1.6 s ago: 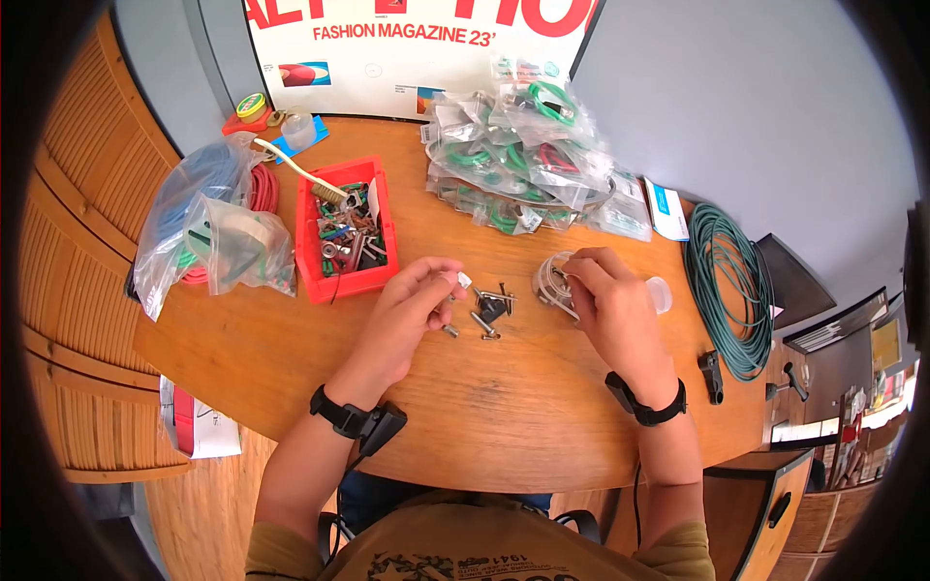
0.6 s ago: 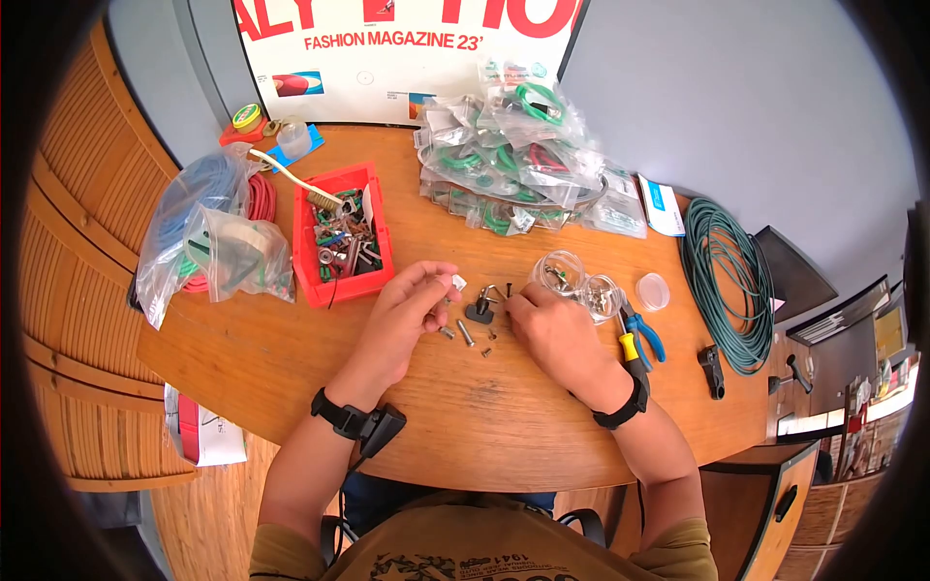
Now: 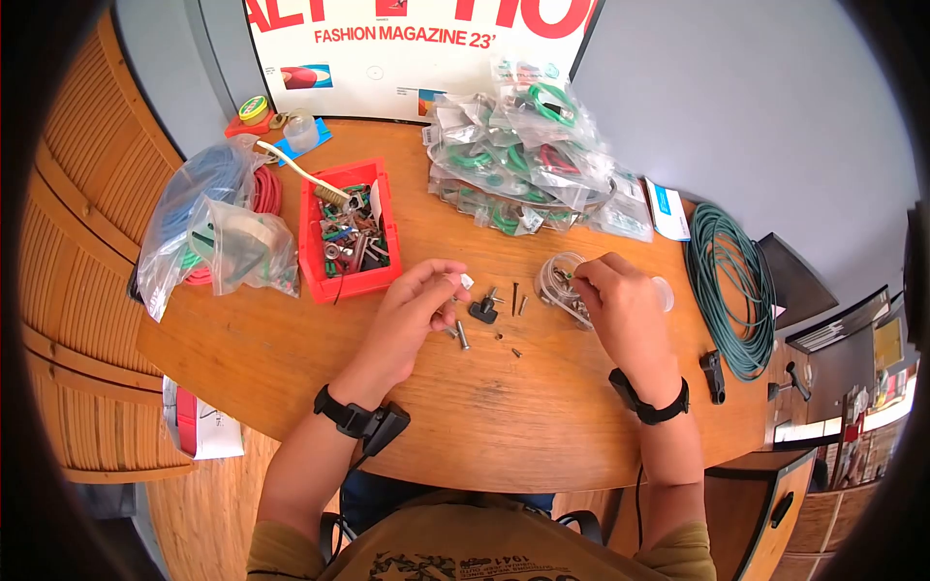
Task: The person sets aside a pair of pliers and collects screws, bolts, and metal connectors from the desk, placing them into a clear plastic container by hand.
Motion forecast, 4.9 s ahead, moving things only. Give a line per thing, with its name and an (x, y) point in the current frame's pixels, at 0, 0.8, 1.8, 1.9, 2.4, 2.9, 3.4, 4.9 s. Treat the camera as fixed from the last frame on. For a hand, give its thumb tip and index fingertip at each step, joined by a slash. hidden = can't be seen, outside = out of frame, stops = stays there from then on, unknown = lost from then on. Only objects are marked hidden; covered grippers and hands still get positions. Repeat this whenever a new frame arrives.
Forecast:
long black screw: (514, 298) (514, 298) (509, 311) (510, 311) (512, 321) (512, 321) (512, 321) hidden
right hand: (582, 283)/(585, 278) (539, 335)/(540, 327) (528, 339)/(516, 328) (529, 339)/(516, 328) (558, 299)/(560, 286) (515, 345)/(499, 331) (568, 288)/(564, 274) (524, 338)/(508, 319)

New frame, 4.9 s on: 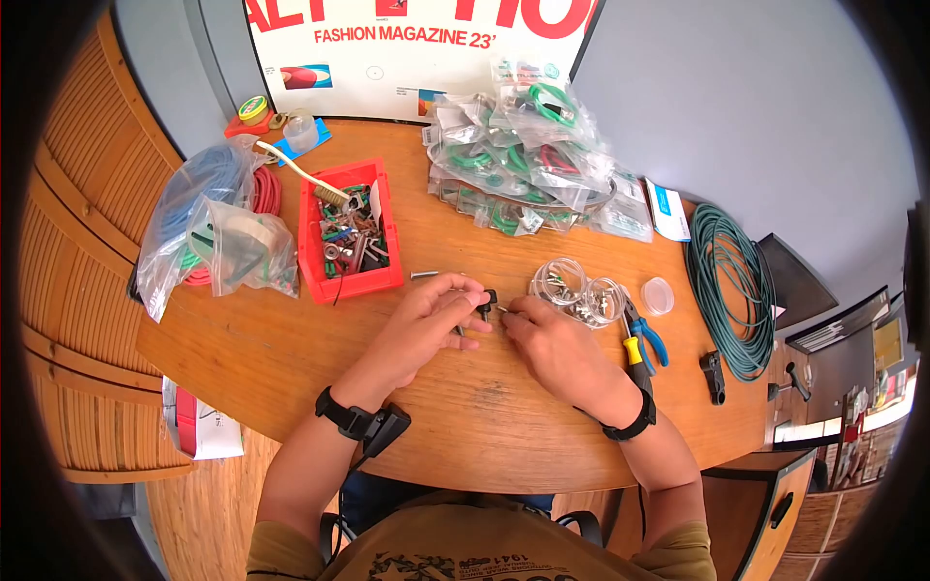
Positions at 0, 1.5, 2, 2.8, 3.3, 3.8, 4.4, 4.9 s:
black knob with threaded stud: (487, 302) (487, 302) (487, 302) (487, 302) (487, 302) (482, 314) (541, 277) (541, 277)
thick silver bolt: (461, 333) (461, 333) (461, 333) (493, 327) hidden hidden hidden hidden
long black screw: hidden (549, 355) (561, 281) hidden hidden hidden hidden hidden
left hand: (476, 293)/(483, 290) (472, 289)/(481, 286) (463, 282)/(472, 278) (453, 274)/(463, 270) (449, 268)/(462, 266) (416, 251)/(436, 254) (380, 239)/(423, 245) (417, 247)/(470, 260)
right hand: (524, 339)/(508, 319) (562, 345)/(559, 341) (579, 296)/(573, 283) (520, 352)/(508, 340) (542, 319)/(533, 303) (505, 347)/(489, 323) (568, 292)/(561, 274) (506, 350)/(490, 326)

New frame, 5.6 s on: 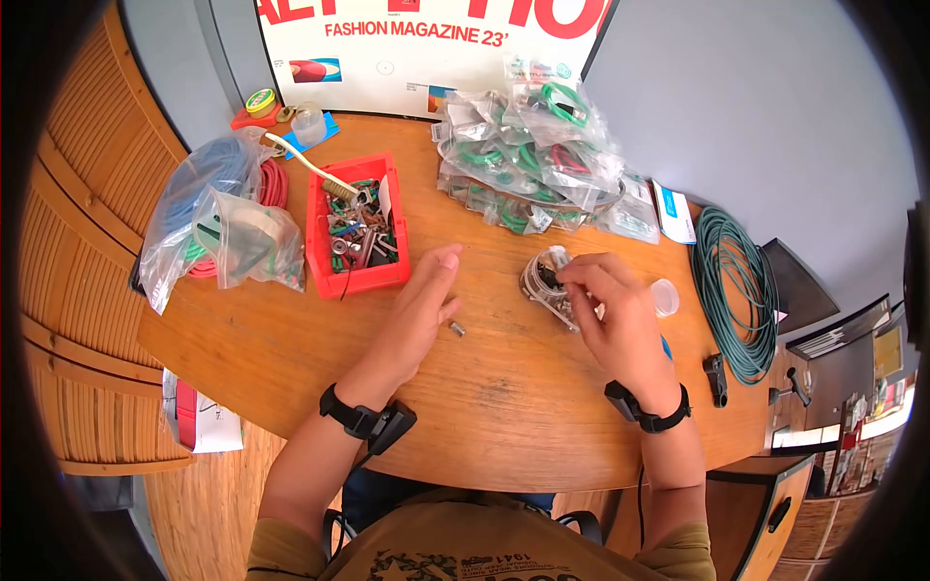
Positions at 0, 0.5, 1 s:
white and silver connector: (559, 257) (542, 272) (542, 272)
short metal sleeve: (456, 328) (456, 328) (483, 337)
left hand: (446, 255)/(462, 247) (437, 253)/(457, 248) (429, 243)/(463, 241)
right hand: (574, 291)/(566, 276) (533, 336)/(515, 318) (503, 364)/(486, 346)

